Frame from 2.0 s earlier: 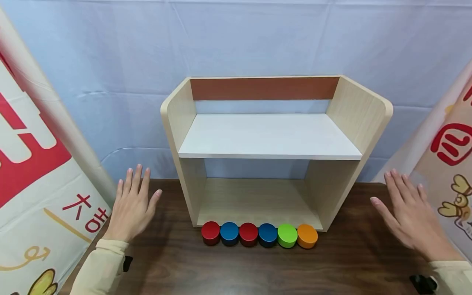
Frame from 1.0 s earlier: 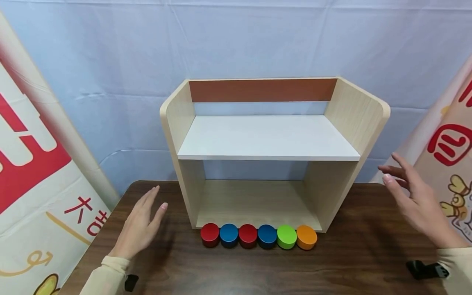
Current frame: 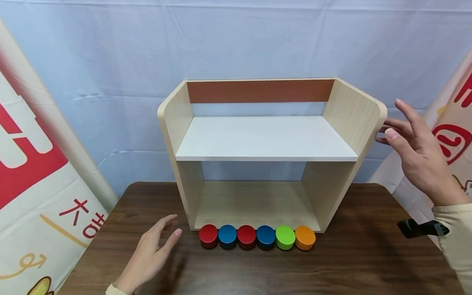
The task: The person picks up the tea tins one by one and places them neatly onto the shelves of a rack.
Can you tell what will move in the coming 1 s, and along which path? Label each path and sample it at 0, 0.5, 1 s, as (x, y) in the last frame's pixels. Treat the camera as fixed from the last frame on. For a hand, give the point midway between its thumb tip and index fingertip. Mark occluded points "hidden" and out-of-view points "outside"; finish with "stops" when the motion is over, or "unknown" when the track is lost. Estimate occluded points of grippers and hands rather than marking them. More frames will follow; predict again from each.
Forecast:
left hand: (186, 221) (201, 230) (216, 240)
right hand: (394, 120) (389, 110) (378, 108)

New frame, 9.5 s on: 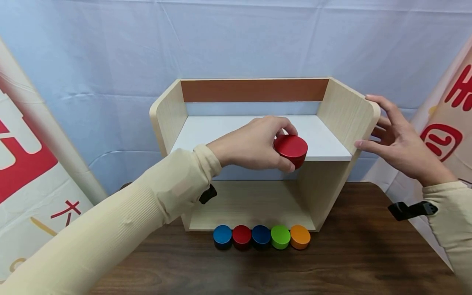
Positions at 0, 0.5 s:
red round tea tin: (291, 152) (299, 137)
left hand: (299, 152) (305, 139)

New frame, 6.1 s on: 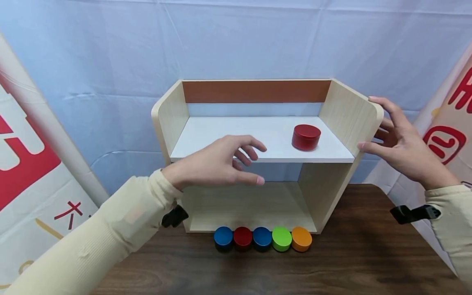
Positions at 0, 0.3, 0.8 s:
left hand: (269, 167) (257, 187) (239, 212)

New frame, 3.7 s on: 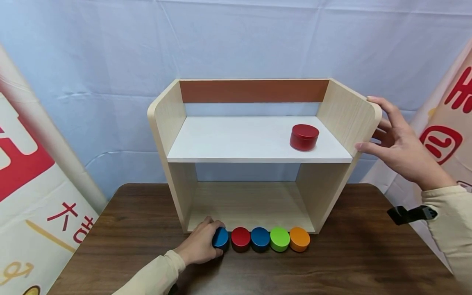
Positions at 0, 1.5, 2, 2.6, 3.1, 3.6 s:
blue round tea tin: (221, 238) (239, 220) (247, 197) (252, 167) (256, 146) (257, 136)
left hand: (230, 240) (250, 222) (259, 201) (265, 171) (268, 149) (268, 137)

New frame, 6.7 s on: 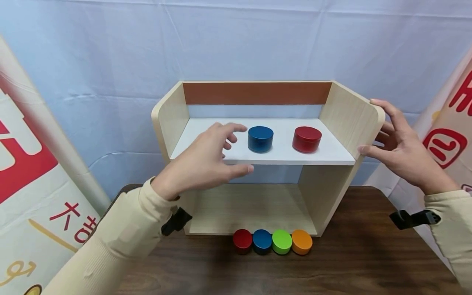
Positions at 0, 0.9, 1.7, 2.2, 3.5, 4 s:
left hand: (255, 149) (251, 202) (247, 219) (247, 229) (251, 243) (253, 246)

